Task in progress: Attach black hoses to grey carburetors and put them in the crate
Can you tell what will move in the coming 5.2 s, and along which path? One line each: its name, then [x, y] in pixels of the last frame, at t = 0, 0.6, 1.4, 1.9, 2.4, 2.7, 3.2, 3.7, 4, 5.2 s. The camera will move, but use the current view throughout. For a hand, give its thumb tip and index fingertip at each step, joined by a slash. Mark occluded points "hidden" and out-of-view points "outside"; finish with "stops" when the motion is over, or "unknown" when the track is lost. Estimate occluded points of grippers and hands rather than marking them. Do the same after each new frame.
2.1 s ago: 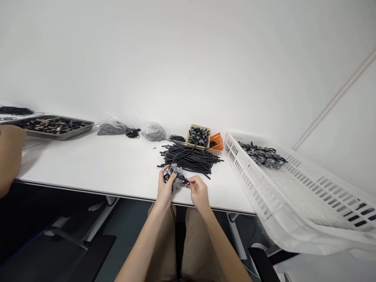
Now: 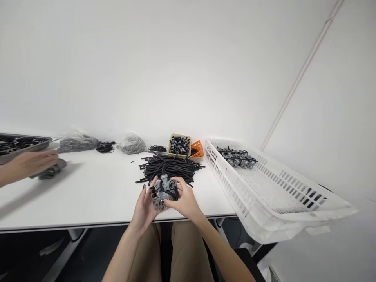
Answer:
grey carburetor with black hose: [164, 192] [243, 136] hidden hidden hidden hidden hidden hidden hidden hidden
grey carburetor: [52, 168] [52, 168] [52, 168] [52, 168] [52, 168] [52, 168] [52, 168] [80, 160] [79, 161] [173, 195]
small metal cap with black rubber tip: hidden hidden hidden hidden hidden [179, 153] [188, 173] [194, 192] [195, 192] [192, 190]
left hand: [147, 184]/[156, 177] [157, 186]/[164, 179] [157, 188]/[164, 184] [161, 189]/[165, 185] [161, 191]/[166, 188] [160, 191]/[165, 188] [83, 180]/[86, 178] [70, 170]/[64, 168] [72, 168]/[62, 171] [179, 196]/[173, 180]
right hand: [165, 202]/[170, 180] [239, 141]/[248, 128] unknown

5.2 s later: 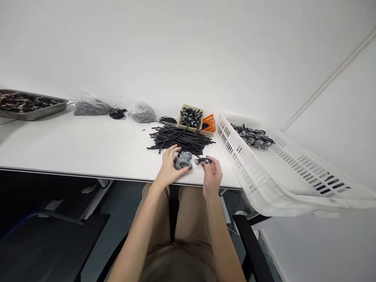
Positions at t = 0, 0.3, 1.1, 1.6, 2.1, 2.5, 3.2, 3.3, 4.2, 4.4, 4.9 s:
small metal cap with black rubber tip: [201, 161] [200, 151] [192, 152] [194, 152] [192, 150] [195, 149] stops
right hand: [206, 161]/[206, 158] [204, 152]/[206, 149] [193, 152]/[189, 150] [194, 152]/[194, 154] [192, 155]/[191, 148] [196, 152]/[190, 154] [193, 154]/[191, 153] [193, 154]/[192, 154] [193, 155]/[191, 150] [192, 155]/[191, 151] [193, 155]/[196, 155]

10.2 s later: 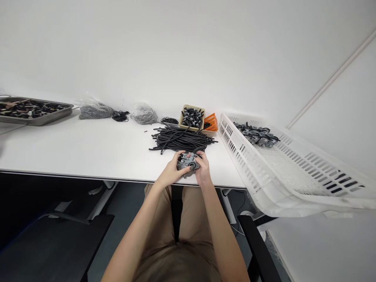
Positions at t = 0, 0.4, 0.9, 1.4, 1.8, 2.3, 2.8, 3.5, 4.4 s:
grey carburetor: [188, 163] [188, 164] [187, 164] [187, 164] [188, 163] [187, 164] [186, 165] [186, 165] [171, 161]
small metal cap with black rubber tip: [196, 150] [196, 150] [195, 150] [195, 150] [195, 149] [194, 149] [197, 152] [194, 153] [169, 143]
left hand: [191, 167]/[187, 152] [191, 168]/[187, 152] [191, 168]/[187, 152] [191, 168]/[187, 152] [191, 168]/[187, 152] [190, 168]/[187, 152] [189, 167]/[188, 151] [188, 168]/[186, 152] [167, 150]/[174, 149]
right hand: [195, 157]/[198, 154] [196, 154]/[192, 153] [193, 156]/[197, 154] [193, 156]/[192, 154] [195, 155]/[192, 154] [194, 150]/[194, 147] [196, 153]/[196, 153] [194, 156]/[193, 152] [179, 135]/[175, 134]

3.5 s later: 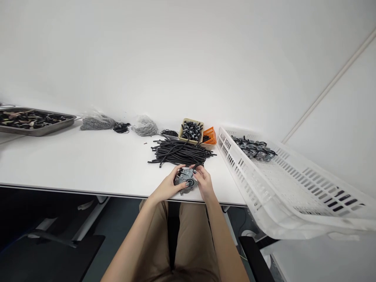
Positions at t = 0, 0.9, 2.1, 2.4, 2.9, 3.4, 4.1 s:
grey carburetor: [185, 179] [170, 175] [165, 171] [165, 172] [166, 170] [168, 170] [169, 170]
small metal cap with black rubber tip: [193, 168] [169, 156] [162, 157] [163, 158] [163, 156] [164, 157] [167, 158]
black rubber hose: hidden [183, 148] [215, 160] [226, 166] [222, 166] [209, 179] [211, 180]
left hand: [188, 183]/[186, 166] [167, 165]/[173, 162] [160, 163]/[168, 162] [160, 163]/[169, 162] [160, 162]/[169, 162] [164, 162]/[169, 162] [170, 163]/[165, 160]
right hand: [194, 171]/[192, 166] [179, 149]/[175, 147] [220, 163]/[220, 156] [227, 166]/[225, 165] [204, 163]/[205, 160] [190, 174]/[189, 174] [187, 175]/[187, 176]

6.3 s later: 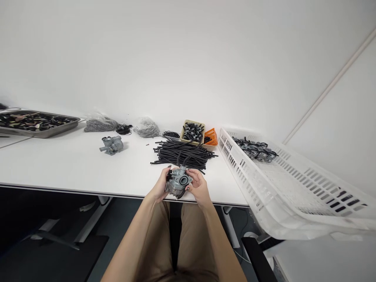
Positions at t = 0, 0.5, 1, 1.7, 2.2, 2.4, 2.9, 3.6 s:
grey carburetor: [178, 183] [178, 187] [176, 181] [172, 169] [174, 170] [174, 171] [174, 172] [182, 176]
black rubber hose: [189, 172] [177, 170] [168, 175] [178, 181] [182, 178] [182, 178] [179, 176] [183, 177]
right hand: [184, 187]/[188, 171] [183, 198]/[179, 171] [184, 180]/[182, 167] [179, 185]/[178, 183] [183, 179]/[184, 179] [183, 179]/[184, 178] [183, 180]/[186, 173] [181, 184]/[189, 166]

